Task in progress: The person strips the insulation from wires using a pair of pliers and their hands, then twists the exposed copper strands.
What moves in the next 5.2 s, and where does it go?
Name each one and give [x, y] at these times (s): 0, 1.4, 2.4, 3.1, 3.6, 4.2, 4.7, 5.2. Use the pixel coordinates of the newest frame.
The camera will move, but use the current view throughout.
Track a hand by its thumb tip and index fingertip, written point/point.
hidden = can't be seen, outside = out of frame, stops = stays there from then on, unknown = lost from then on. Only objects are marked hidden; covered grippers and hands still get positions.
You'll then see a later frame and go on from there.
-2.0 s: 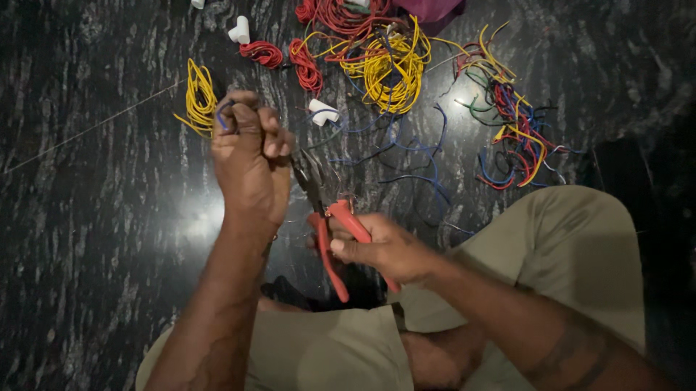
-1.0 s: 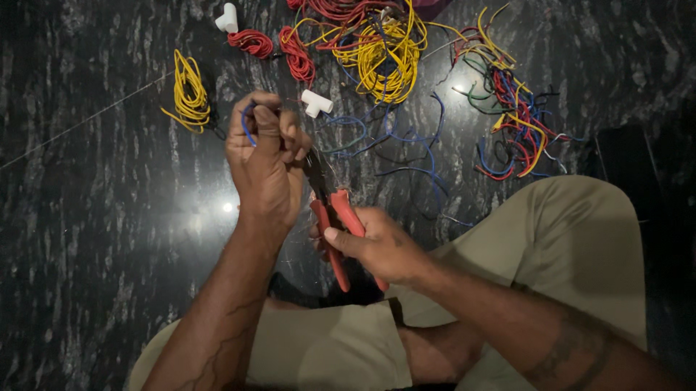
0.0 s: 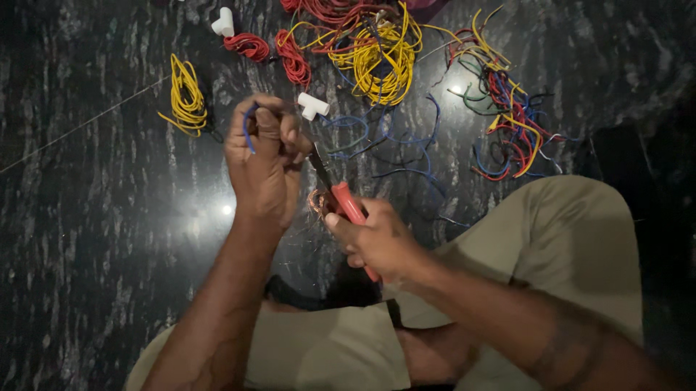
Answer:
red-handled pliers: [337, 193] [350, 178] [368, 163] [426, 123] [367, 163] [360, 168] [358, 173] [367, 161]
short blue wire with copper strands: [253, 108] [260, 113] [267, 115] [274, 108] [310, 133] [326, 143] [315, 156] [320, 146]
left hand: [262, 112]/[275, 106] [279, 111]/[285, 116] [281, 111]/[288, 116] [290, 120]/[303, 107] [310, 134]/[314, 138] [320, 148]/[330, 158] [311, 159]/[320, 166] [358, 157]/[323, 162]
right hand: [326, 219]/[324, 218] [346, 204]/[343, 208] [356, 190]/[353, 187] [411, 147]/[404, 126] [374, 185]/[370, 143] [364, 192]/[364, 184] [381, 193]/[371, 170] [366, 184]/[383, 179]

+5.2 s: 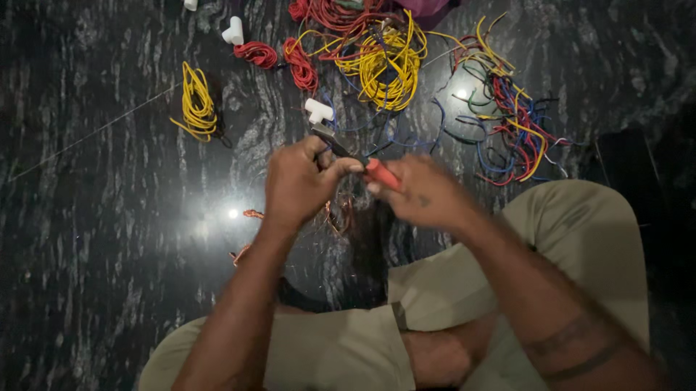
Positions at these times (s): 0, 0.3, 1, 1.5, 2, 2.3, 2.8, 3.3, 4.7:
red-handled pliers: [370, 167] [361, 178] [380, 167] [487, 94] [481, 91] [490, 130] [384, 169] [367, 173] [367, 173]
short blue wire with copper strands: [324, 154] [323, 159] [349, 156] [312, 181] [238, 126] [291, 139] [300, 141] [312, 144] [316, 147]
left hand: [361, 164]/[327, 170] [333, 159]/[318, 180] [365, 148]/[347, 178] [336, 176]/[329, 208] [228, 139]/[253, 151] [289, 149]/[296, 143] [305, 155]/[312, 151] [313, 159]/[313, 156] [317, 160]/[317, 159]
right hand: [370, 190]/[386, 185] [361, 200]/[374, 209] [370, 185]/[364, 187] [462, 112]/[457, 109] [459, 110]/[449, 105] [494, 107]/[481, 110] [394, 200]/[385, 196] [381, 203]/[368, 172] [378, 195]/[379, 189]

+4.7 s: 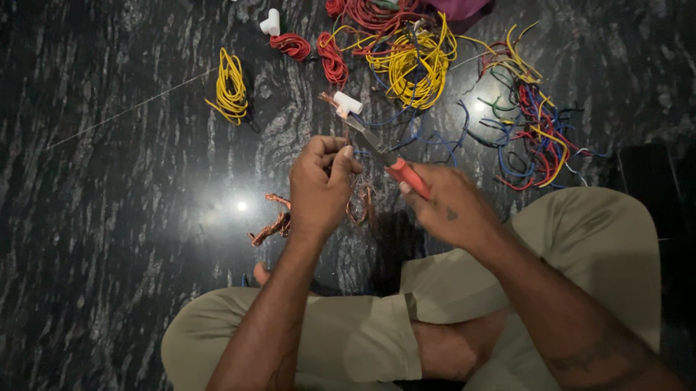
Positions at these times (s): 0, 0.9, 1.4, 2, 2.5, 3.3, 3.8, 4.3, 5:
red-handled pliers: [395, 166] [397, 168] [409, 152] [414, 172] [395, 197] [406, 183] [396, 170] stops
short blue wire with copper strands: [347, 137] [350, 134] [362, 138] [230, 127] [260, 121] [315, 136] [344, 145] [347, 145] [353, 139]
left hand: [347, 149]/[347, 148] [351, 146]/[354, 145] [360, 151]/[365, 153] [234, 133]/[234, 132] [263, 128]/[264, 128] [319, 143]/[321, 143] [343, 156]/[345, 156] [348, 156]/[350, 158] [355, 149]/[359, 151]
right hand: [404, 189]/[405, 183] [392, 184]/[402, 186] [401, 166]/[412, 183] [412, 192]/[438, 195] [407, 220]/[408, 214] [418, 213]/[426, 211] [402, 195]/[394, 162] [405, 193]/[397, 161] [391, 191]/[403, 186]

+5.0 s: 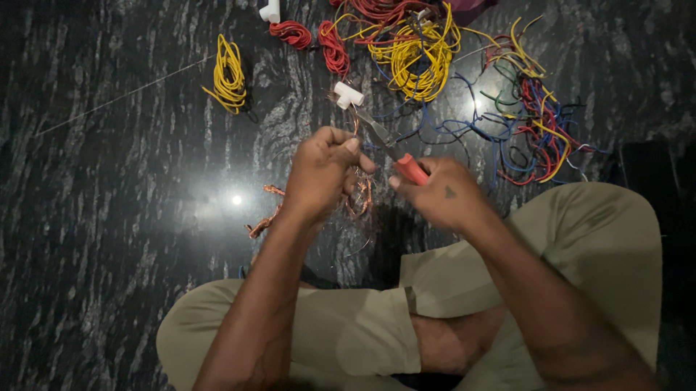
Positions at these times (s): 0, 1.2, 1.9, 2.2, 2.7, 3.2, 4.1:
red-handled pliers: [402, 162] [429, 151] [389, 186] [389, 186] [400, 178] [390, 157] [402, 154]
short blue wire with copper strands: [356, 130] [242, 115] [270, 112] [276, 115] [288, 119] [332, 132] [347, 132]
left hand: [357, 140]/[361, 143] [251, 122]/[256, 124] [277, 122]/[280, 122] [282, 125]/[286, 126] [298, 130]/[300, 126] [331, 138]/[336, 144] [343, 141]/[348, 150]
right hand: [393, 183]/[404, 178] [421, 178]/[449, 184] [397, 210]/[410, 204] [412, 209]/[405, 203] [419, 214]/[409, 189] [402, 189]/[390, 151] [397, 172]/[397, 166]

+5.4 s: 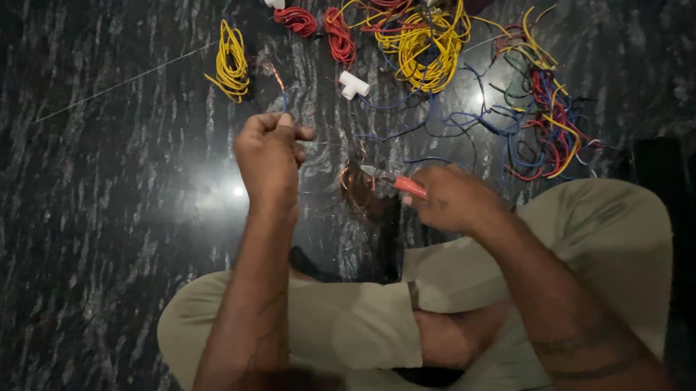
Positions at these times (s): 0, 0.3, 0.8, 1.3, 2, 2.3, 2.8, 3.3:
red-handled pliers: [398, 182] [397, 184] [405, 173] [404, 148] [412, 147] [496, 105] [402, 180] [407, 182]
short blue wire with copper strands: [285, 103] [291, 104] [312, 108] [352, 125] [358, 128] [325, 122] [287, 109] [309, 111]
left hand: [289, 116]/[292, 118] [293, 116]/[298, 118] [313, 120]/[319, 124] [346, 139]/[351, 142] [352, 140]/[359, 148] [322, 137]/[327, 142] [290, 122]/[294, 125] [309, 125]/[313, 128]
right hand: [408, 204]/[414, 194] [417, 202]/[413, 192] [427, 200]/[410, 186] [407, 175]/[403, 162] [401, 162]/[412, 163] [472, 108]/[483, 125] [408, 202]/[421, 198] [413, 201]/[410, 197]

